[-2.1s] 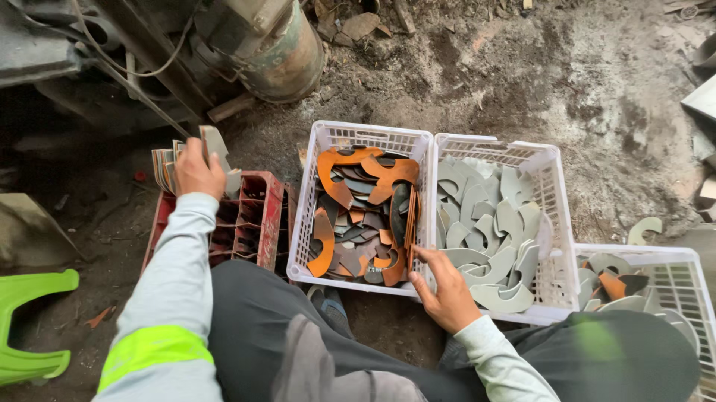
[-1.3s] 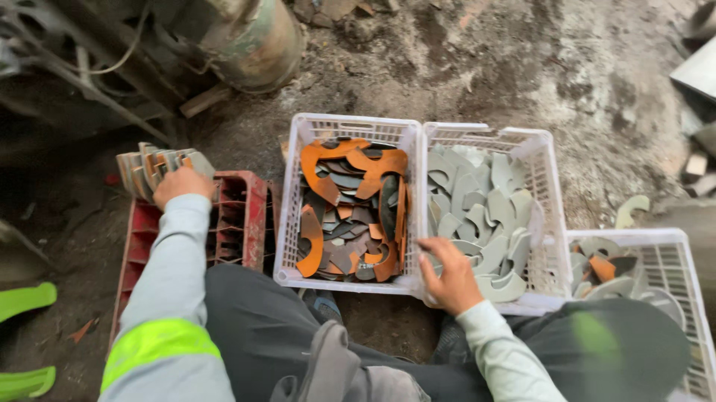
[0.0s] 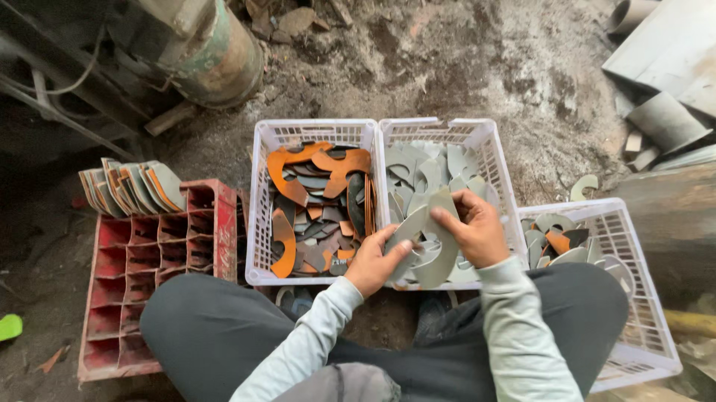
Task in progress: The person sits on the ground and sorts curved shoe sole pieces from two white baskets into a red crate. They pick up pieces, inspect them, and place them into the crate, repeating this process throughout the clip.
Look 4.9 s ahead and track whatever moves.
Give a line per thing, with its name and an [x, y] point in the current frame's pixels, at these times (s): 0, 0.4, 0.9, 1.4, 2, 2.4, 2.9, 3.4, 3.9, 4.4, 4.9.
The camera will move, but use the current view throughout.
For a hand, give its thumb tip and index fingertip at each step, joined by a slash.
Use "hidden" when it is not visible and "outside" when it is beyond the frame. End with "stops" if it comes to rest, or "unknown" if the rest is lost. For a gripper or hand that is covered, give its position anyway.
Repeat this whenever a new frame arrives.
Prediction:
stack of curved gray sole pieces: [425, 237] [421, 229] [375, 232] [370, 236] [406, 212] [411, 211] [404, 217] [410, 216] [390, 224] [351, 238] [359, 246]
dark brown printed sole piece: hidden hidden hidden hidden hidden hidden [354, 197] [354, 199] [416, 212] [353, 238] [359, 246]
left hand: [410, 245]/[413, 231] [375, 258]/[378, 236] [380, 244]/[347, 206] [365, 226]/[368, 207] [344, 259]/[340, 245] [344, 267]/[339, 259] [342, 235]/[343, 221] [362, 239]/[361, 228] [395, 259]/[390, 248] [345, 224]/[339, 211] [343, 226]/[343, 203]
right hand: [435, 212]/[438, 206] [447, 229]/[447, 227] [392, 253]/[384, 227] [381, 264]/[375, 228] [408, 244]/[410, 215] [412, 240]/[415, 214] [414, 234]/[407, 220] [420, 234]/[415, 221] [409, 232]/[405, 223] [371, 264]/[368, 243] [367, 282]/[365, 252]

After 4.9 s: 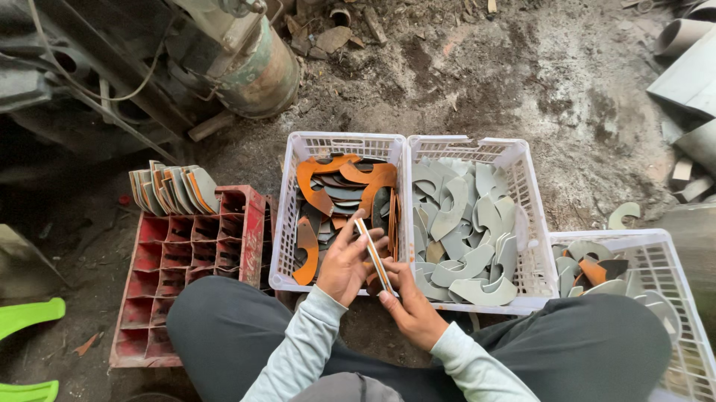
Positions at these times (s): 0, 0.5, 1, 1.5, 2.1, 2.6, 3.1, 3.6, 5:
stack of curved gray sole pieces: [375, 257] [389, 258] [402, 257] [398, 259] [404, 253] [383, 253] [378, 254] [376, 265] [183, 175]
dark brown printed sole piece: [375, 257] [386, 253] [389, 246] [389, 256] [388, 255] [382, 253] [374, 253] [372, 263] hidden
left hand: [361, 237]/[362, 213] [366, 238]/[367, 224] [361, 235]/[375, 231] [364, 240]/[365, 228] [366, 238]/[365, 230] [373, 242]/[369, 220] [366, 238]/[372, 216] [361, 236]/[365, 220] [182, 177]/[172, 170]
right hand: [381, 294]/[380, 264] [399, 276]/[400, 263] [408, 258]/[416, 257] [420, 254]/[415, 248] [443, 250]/[438, 245] [390, 275]/[390, 243] [385, 288]/[384, 250] [383, 308]/[378, 259] [406, 273]/[399, 257]

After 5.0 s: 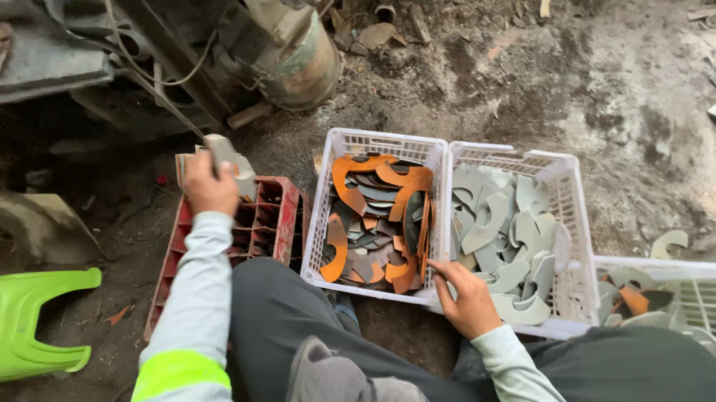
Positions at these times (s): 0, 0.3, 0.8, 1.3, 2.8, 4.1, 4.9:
stack of curved gray sole pieces: [227, 162] [244, 163] [251, 166] [247, 176] stops
stack of curved gray sole pieces: hidden hidden hidden hidden [394, 252] [407, 242] [482, 215]
left hand: [226, 163]/[217, 157] [248, 169]/[238, 159] [260, 178]/[244, 184] [367, 207]/[362, 205] [394, 230]/[390, 210] [401, 235]/[404, 209] [393, 223]/[386, 208]
right hand: [437, 279]/[432, 262] [448, 275]/[441, 260] [456, 271]/[449, 258] [482, 236]/[476, 217] [489, 270]/[532, 263] [413, 275]/[415, 240] [475, 254]/[485, 216]

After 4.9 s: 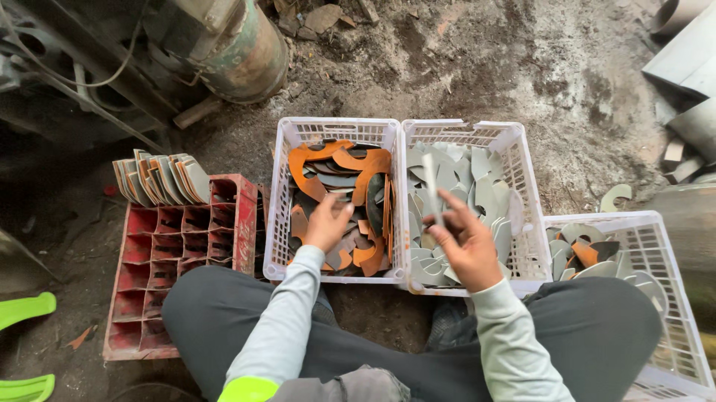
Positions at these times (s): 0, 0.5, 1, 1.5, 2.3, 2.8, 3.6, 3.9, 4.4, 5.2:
stack of curved gray sole pieces: [432, 192] [451, 187] [465, 178] [468, 178] [407, 204] [397, 206] [368, 219] [366, 222] [360, 225] [372, 229]
left hand: [353, 211]/[345, 196] [368, 264]/[372, 245] [372, 246]/[367, 238] [351, 253]/[348, 240] [398, 241]/[393, 231] [381, 223]/[371, 204] [357, 212]/[361, 198] [353, 209]/[356, 189] [351, 209]/[353, 190] [377, 221]/[362, 198]
right hand: [429, 232]/[435, 193] [430, 226]/[438, 189] [437, 221]/[447, 188] [443, 218]/[449, 192] [407, 228]/[411, 222] [398, 233]/[400, 217] [380, 246]/[387, 219] [375, 253]/[369, 218] [369, 269]/[364, 224] [377, 248]/[386, 242]

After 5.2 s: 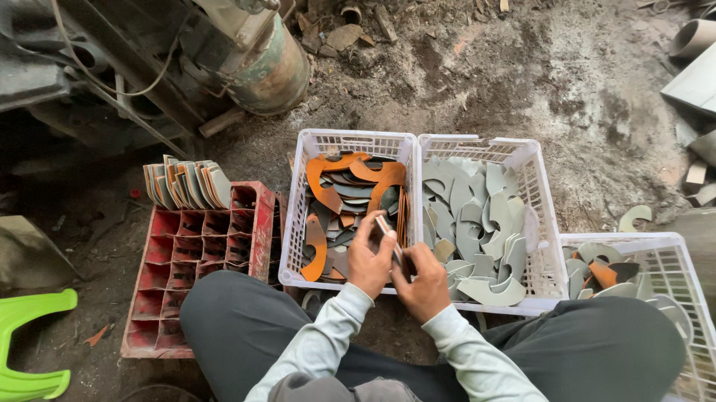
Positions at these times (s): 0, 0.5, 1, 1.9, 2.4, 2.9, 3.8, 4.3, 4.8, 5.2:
stack of curved gray sole pieces: [392, 243] [361, 220] [224, 171] [226, 181] [235, 188] stops
stack of curved gray sole pieces: hidden hidden hidden hidden hidden hidden [471, 232] [424, 265] [403, 237] [395, 237]
left hand: [393, 235]/[379, 212] [353, 214]/[350, 209] [224, 171]/[215, 166] [230, 187]/[229, 194] [288, 199]/[280, 196] [358, 252]/[352, 239] [416, 256]/[413, 234] [423, 258]/[430, 248] [370, 221]/[390, 223] [382, 229]/[394, 228]
right hand: [392, 262]/[402, 256] [387, 267]/[392, 247] [397, 264]/[395, 252] [404, 262]/[402, 255] [485, 219]/[483, 217] [429, 279]/[428, 263] [493, 216]/[500, 211] [442, 237]/[443, 226] [438, 256]/[441, 256] [396, 269]/[396, 248]

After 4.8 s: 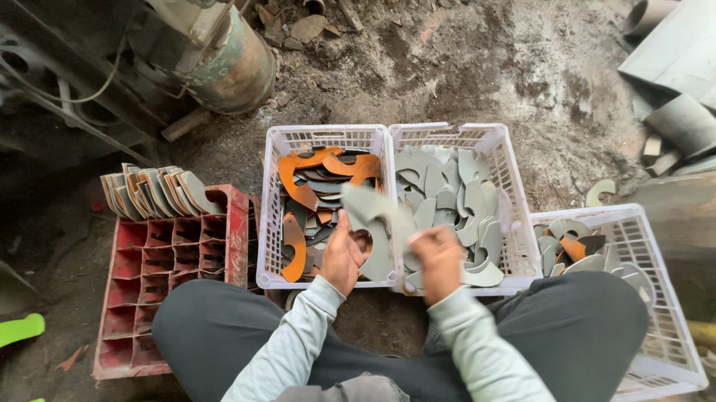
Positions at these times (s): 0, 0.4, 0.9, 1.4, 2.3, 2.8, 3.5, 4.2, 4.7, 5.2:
stack of curved gray sole pieces: [378, 227] [370, 227] [365, 234] [378, 222] [412, 220] [402, 225] [380, 219] [353, 232] [350, 228] [237, 175]
curved orange sole piece: hidden hidden hidden hidden [369, 260] [381, 215] [387, 216] [353, 232] [344, 225] hidden
left hand: [343, 214]/[364, 214] [356, 221]/[368, 219] [353, 220]/[352, 199] [347, 208]/[347, 189] [365, 272]/[357, 260] [374, 246]/[373, 239] [372, 229]/[370, 219] [340, 212]/[344, 197] [347, 216]/[344, 198] [229, 167]/[223, 165]
right hand: [414, 243]/[417, 242] [372, 260]/[371, 239] [370, 269]/[377, 227] [387, 253]/[385, 220] [423, 223]/[418, 213] [417, 222]/[412, 215] [390, 239]/[390, 218] [367, 268]/[361, 229] [364, 276]/[357, 232] [376, 256]/[384, 214]

